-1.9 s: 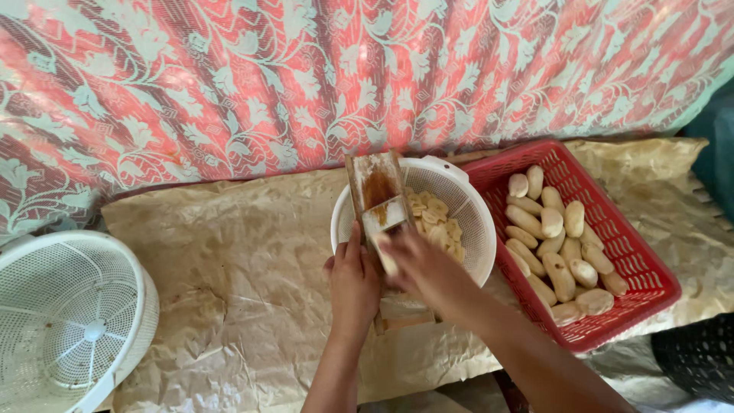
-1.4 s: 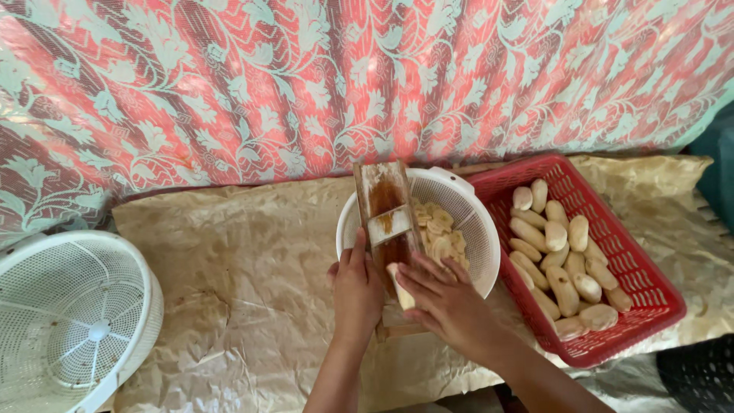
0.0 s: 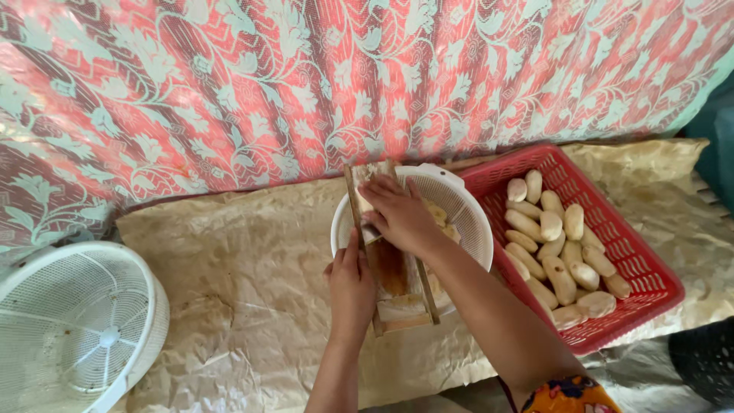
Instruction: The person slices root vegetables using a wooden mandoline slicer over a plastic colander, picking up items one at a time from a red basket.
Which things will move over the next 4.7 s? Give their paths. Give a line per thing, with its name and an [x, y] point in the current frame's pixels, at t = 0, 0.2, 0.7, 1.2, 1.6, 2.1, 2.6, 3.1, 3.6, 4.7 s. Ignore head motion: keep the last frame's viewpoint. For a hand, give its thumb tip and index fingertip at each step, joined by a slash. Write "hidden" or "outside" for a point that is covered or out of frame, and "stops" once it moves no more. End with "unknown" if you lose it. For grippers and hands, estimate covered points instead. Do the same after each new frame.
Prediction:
wooden mandoline slicer: [390, 247] [390, 247] [389, 249] [391, 247] [387, 239] [389, 243] [390, 252] [332, 210] [336, 228] [395, 248]
peeled banana: [367, 198] [380, 250] [367, 200] [372, 197] [387, 278] [389, 284] [373, 196] [321, 136] [325, 162] [384, 253]
left hand: [361, 255]/[356, 229] [361, 256]/[355, 232] [360, 255]/[354, 231] [362, 254]/[357, 229] [361, 253]/[354, 227] [363, 255]/[357, 231] [369, 256]/[357, 233] [305, 210]/[302, 184] [309, 231]/[300, 206] [370, 258]/[361, 236]
right hand: [368, 218]/[362, 189] [384, 268]/[374, 237] [368, 215]/[361, 186] [371, 213]/[365, 186] [388, 289]/[375, 254] [391, 297]/[378, 265] [374, 214]/[371, 185] [392, 239]/[394, 224] [400, 242]/[405, 234] [392, 271]/[378, 242]

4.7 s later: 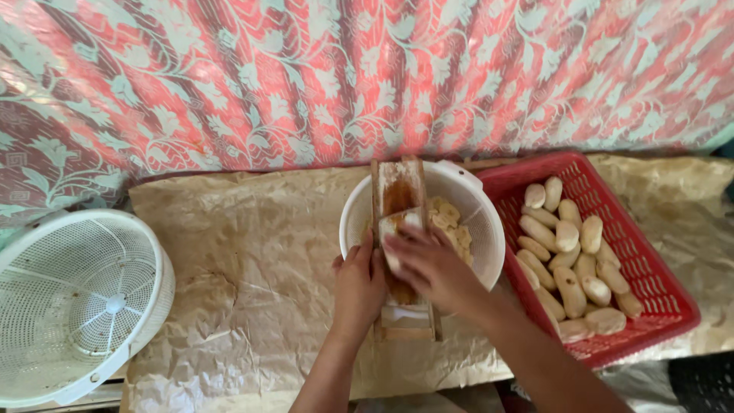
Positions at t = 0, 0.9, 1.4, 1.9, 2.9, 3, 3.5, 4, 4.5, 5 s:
peeled banana: [392, 252] [393, 210] [396, 200] [395, 217] [406, 290] [403, 252] [408, 286] [399, 231] [398, 201] [397, 220]
right hand: [398, 272]/[387, 241] [398, 223]/[388, 195] [399, 214]/[390, 188] [400, 230]/[389, 204] [414, 300]/[399, 275] [412, 272]/[397, 247] [416, 296]/[399, 268] [405, 243]/[396, 224] [402, 213]/[390, 192] [414, 284]/[398, 262]

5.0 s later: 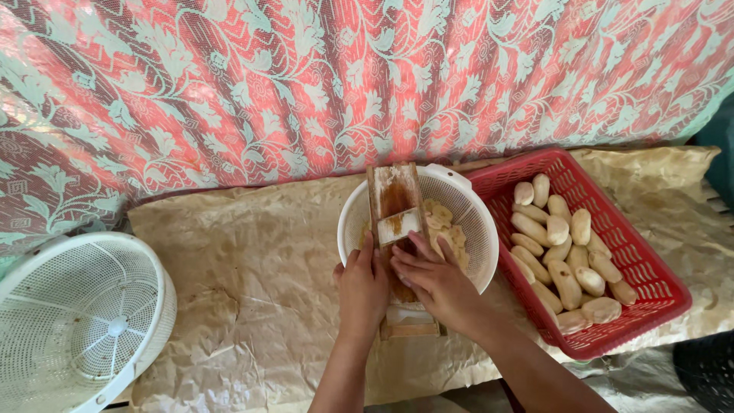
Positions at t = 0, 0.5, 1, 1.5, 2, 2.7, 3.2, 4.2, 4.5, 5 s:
peeled banana: [390, 220] [390, 240] [392, 216] [394, 222] [390, 214] [395, 222] [395, 222] [394, 223] [401, 247] [403, 249]
right hand: [410, 281]/[393, 260] [400, 257]/[382, 236] [394, 226]/[388, 206] [396, 237]/[389, 219] [392, 227]/[386, 206] [397, 235]/[393, 215] [397, 233]/[393, 216] [396, 235]/[392, 217] [404, 256]/[400, 241] [404, 255]/[401, 240]

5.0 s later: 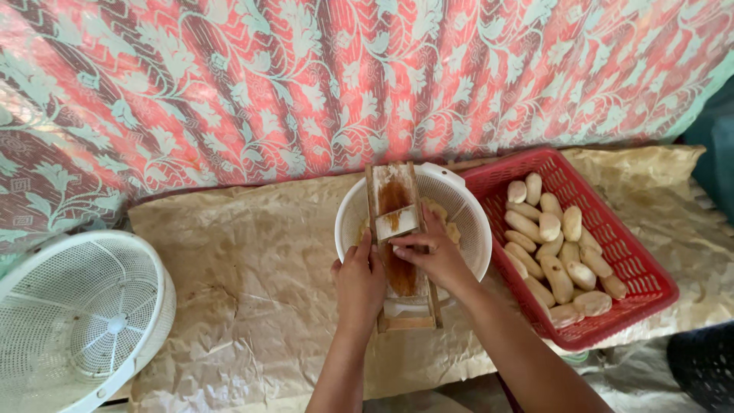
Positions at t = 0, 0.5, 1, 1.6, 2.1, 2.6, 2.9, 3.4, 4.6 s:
peeled banana: [398, 247] [393, 226] hidden hidden hidden hidden hidden hidden hidden
peeled banana: [520, 241] [520, 241] [520, 241] [520, 241] [520, 241] [516, 238] [511, 232] [441, 241] [373, 229]
right hand: [398, 252]/[395, 238] [396, 227]/[394, 217] [396, 163]/[397, 156] [510, 204]/[503, 203] [514, 245]/[511, 241] [515, 251]/[510, 242] [511, 236]/[507, 224] [450, 250]/[452, 221] [391, 247]/[385, 212]

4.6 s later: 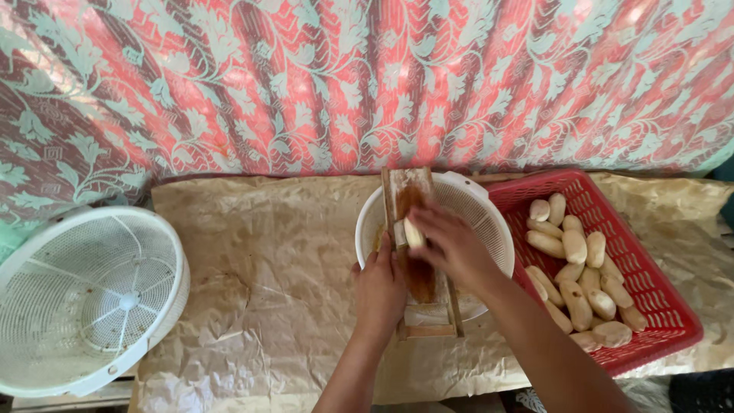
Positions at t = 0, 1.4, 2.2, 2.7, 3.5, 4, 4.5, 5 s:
wooden mandoline slicer: [419, 252] [421, 252] [421, 256] [417, 255] [355, 213] [354, 231] [398, 244] [425, 247]
peeled banana: [413, 234] [416, 274] [414, 198] [415, 210] [373, 140] [365, 163] [412, 182] [431, 192]
left hand: [394, 256]/[384, 233] [396, 258]/[386, 234] [394, 259]/[385, 236] [400, 258]/[385, 235] [329, 211]/[322, 186] [331, 227]/[325, 202] [375, 247]/[368, 224] [403, 247]/[393, 225]
right hand: [415, 253]/[413, 217] [420, 297]/[413, 260] [408, 212]/[411, 185] [408, 226]/[409, 198] [403, 240]/[394, 233] [458, 200]/[450, 197] [468, 210]/[465, 196] [428, 208]/[424, 185]

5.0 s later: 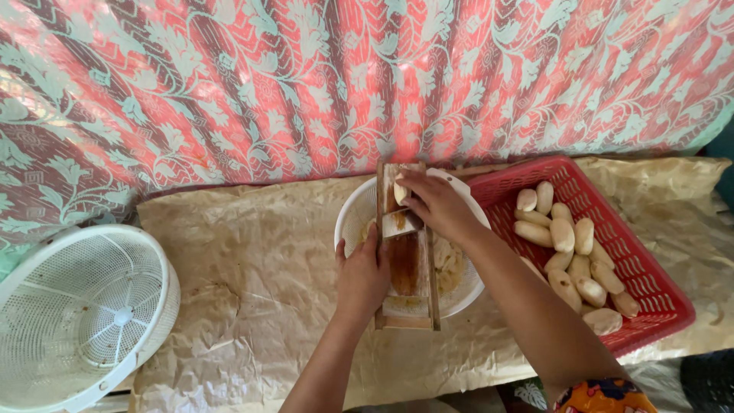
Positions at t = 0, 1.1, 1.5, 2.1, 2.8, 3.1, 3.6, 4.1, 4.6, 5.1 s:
peeled banana: [401, 190] [408, 204] [404, 283] [406, 280] [400, 214] [403, 233] [402, 203] [419, 270] [423, 264] [404, 253]
left hand: [382, 246]/[373, 225] [381, 250]/[376, 228] [383, 246]/[376, 227] [383, 244]/[377, 223] [382, 244]/[377, 220] [384, 248]/[378, 225] [382, 249]/[377, 227] [388, 248]/[378, 223] [417, 278]/[418, 269] [355, 243]/[361, 224]
right hand: [406, 205]/[400, 183] [408, 219]/[408, 199] [409, 295]/[404, 262] [410, 287]/[402, 256] [404, 230]/[402, 202] [408, 247]/[403, 220] [400, 213]/[400, 188] [423, 286]/[419, 256] [430, 273]/[426, 251] [405, 273]/[400, 244]

